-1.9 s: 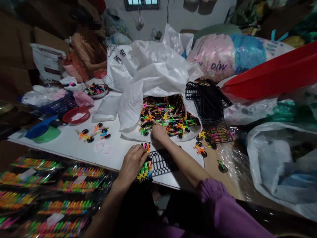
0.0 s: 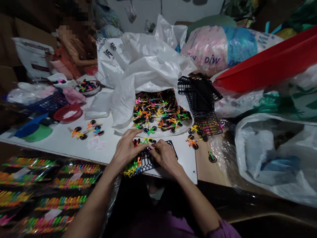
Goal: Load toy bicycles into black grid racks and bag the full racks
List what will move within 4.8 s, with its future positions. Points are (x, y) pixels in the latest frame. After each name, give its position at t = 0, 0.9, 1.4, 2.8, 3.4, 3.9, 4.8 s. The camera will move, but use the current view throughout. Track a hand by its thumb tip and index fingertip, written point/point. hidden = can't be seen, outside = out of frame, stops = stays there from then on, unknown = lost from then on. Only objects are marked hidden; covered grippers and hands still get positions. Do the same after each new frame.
black grid rack: (153, 157) (154, 156) (155, 155) (147, 155) (147, 152) (145, 152) (146, 157)
green toy bicycle: (145, 142) (142, 145) (141, 142) (133, 141) (133, 141) (132, 142) hidden
green and blue toy bicycle: (150, 130) (150, 130) (150, 130) (149, 127) (151, 141) (142, 157) (137, 158)
left hand: (148, 144)/(144, 133) (141, 150)/(144, 148) (145, 150)/(146, 146) (136, 150)/(139, 149) (150, 134)/(149, 137) (135, 167)/(138, 160) (138, 145)/(139, 146)
right hand: (152, 150)/(152, 148) (146, 151)/(144, 150) (144, 151)/(143, 151) (153, 128)/(151, 127) (153, 146)/(154, 145) (141, 162)/(140, 161) (145, 118)/(149, 119)

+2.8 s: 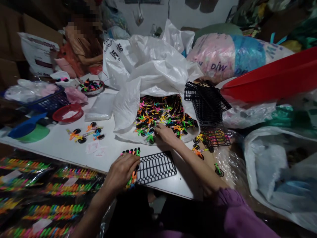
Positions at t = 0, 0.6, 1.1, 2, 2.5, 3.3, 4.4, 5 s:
black grid rack: (151, 168) (151, 165) (149, 164) (149, 169) (148, 172) (147, 174) (151, 168) (151, 169)
green and blue toy bicycle: (152, 134) (156, 153) (144, 168) (140, 171) (135, 182) hidden hidden hidden
orange toy bicycle: hidden hidden hidden (150, 123) (148, 146) (144, 164) (142, 161) (146, 156)
left hand: (139, 162)/(141, 160) (156, 146)/(154, 148) (137, 182)/(141, 174) (141, 155)/(142, 157) (137, 163)/(141, 162) (156, 164)/(153, 162) (141, 164)/(144, 161) (141, 164)/(142, 153)
right hand: (156, 135)/(155, 135) (158, 159)/(159, 158) (143, 173)/(142, 173) (148, 125)/(152, 125) (152, 149)/(154, 147) (152, 166)/(151, 162) (141, 163)/(140, 162) (145, 163)/(143, 162)

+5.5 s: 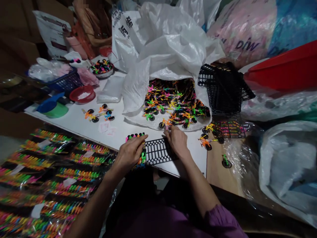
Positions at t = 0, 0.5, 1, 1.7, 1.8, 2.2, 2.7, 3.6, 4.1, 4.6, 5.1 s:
black grid rack: (155, 151) (155, 150) (154, 152) (155, 154) (157, 152) (156, 155) (156, 153) (149, 149) (149, 144) stops
orange toy bicycle: (167, 124) (165, 124) (165, 124) (157, 140) (156, 138) (149, 144) (147, 138) (140, 133) (139, 129) (140, 129) (142, 130)
green and yellow toy bicycle: hidden hidden hidden hidden hidden hidden (162, 106) (152, 111) (158, 121) (155, 140) (153, 146)
left hand: (144, 144)/(148, 136) (143, 143)/(147, 137) (143, 145)/(148, 139) (144, 144)/(148, 143) (145, 144)/(149, 142) (145, 147)/(150, 141) (147, 144)/(149, 142) (142, 139)/(145, 140) (142, 136)/(144, 136) (161, 137)/(158, 135) (140, 158)/(143, 153)
right hand: (165, 132)/(167, 131) (146, 144)/(147, 144) (149, 137)/(149, 137) (152, 144)/(151, 144) (151, 145)/(150, 143) (153, 151)/(147, 145) (149, 146)/(146, 145) (156, 116)/(153, 113) (164, 123)/(164, 123) (155, 151)/(157, 147) (151, 151)/(153, 150)

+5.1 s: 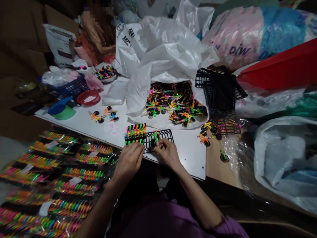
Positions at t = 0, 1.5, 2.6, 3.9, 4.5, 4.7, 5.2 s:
black grid rack: (150, 141) (150, 138) (151, 142) (154, 148) (149, 144) (149, 140) (146, 141)
green and yellow toy bicycle: (155, 139) (147, 141) (143, 145) hidden hidden hidden hidden
orange toy bicycle: hidden hidden (158, 132) (150, 133) (147, 129) (145, 126) (142, 129)
green and orange toy bicycle: hidden hidden hidden (184, 132) (185, 137) (174, 130) (149, 142)
left hand: (144, 152)/(146, 148) (142, 154)/(149, 153) (140, 144)/(142, 138) (151, 141)/(150, 139) (148, 134)/(146, 133) (145, 131)/(145, 130) (145, 152)/(147, 147)
right hand: (153, 147)/(155, 146) (148, 154)/(147, 152) (154, 138)/(151, 136) (187, 141)/(183, 140) (191, 142)/(190, 143) (175, 139)/(176, 136) (150, 150)/(148, 150)

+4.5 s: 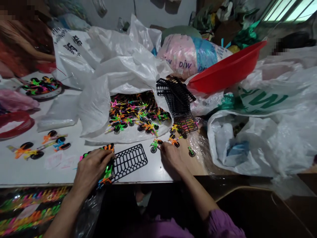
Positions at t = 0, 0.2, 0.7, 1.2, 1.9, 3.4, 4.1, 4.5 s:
black grid rack: (118, 165) (117, 161) (112, 164) (111, 162) (116, 164) (116, 167) (113, 165) (113, 165)
orange toy bicycle: (111, 149) (108, 146) (104, 150) (106, 151) hidden hidden hidden hidden
green and orange toy bicycle: (157, 145) (144, 141) (117, 164) (113, 168) (110, 169) hidden hidden hidden
orange and yellow toy bicycle: hidden hidden hidden hidden (137, 130) (133, 131) (127, 142) (123, 158)
left hand: (114, 154)/(112, 153) (109, 152)/(110, 150) (111, 178)/(114, 170) (110, 181)/(116, 174) (107, 164)/(110, 155) (115, 157)/(118, 154) (121, 146)/(117, 138) (131, 156)/(133, 146)
right hand: (163, 148)/(162, 149) (146, 150)/(147, 147) (120, 171)/(117, 173) (118, 174)/(117, 174) unknown

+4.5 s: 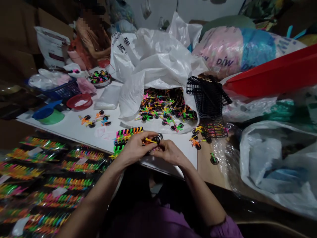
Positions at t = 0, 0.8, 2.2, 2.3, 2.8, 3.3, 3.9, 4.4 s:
orange and yellow toy bicycle: (151, 141) (141, 155) (158, 144) (160, 141) (145, 154) (142, 149) (141, 149) (140, 151)
green toy bicycle: hidden hidden hidden hidden hidden hidden (166, 115) (169, 131)
left hand: (156, 142)/(158, 135) (144, 156)/(147, 156) (136, 144)/(134, 140) (132, 145)/(132, 140) (142, 156)/(145, 152) (141, 158)/(144, 155) (142, 157)/(143, 156) (140, 149)/(142, 145)
right hand: (151, 152)/(153, 152) (145, 162)/(148, 160) (150, 153)/(153, 153) (152, 148)/(154, 148) (148, 157)/(144, 156) (147, 153)/(145, 152) (165, 122)/(164, 121) (168, 136)/(167, 135)

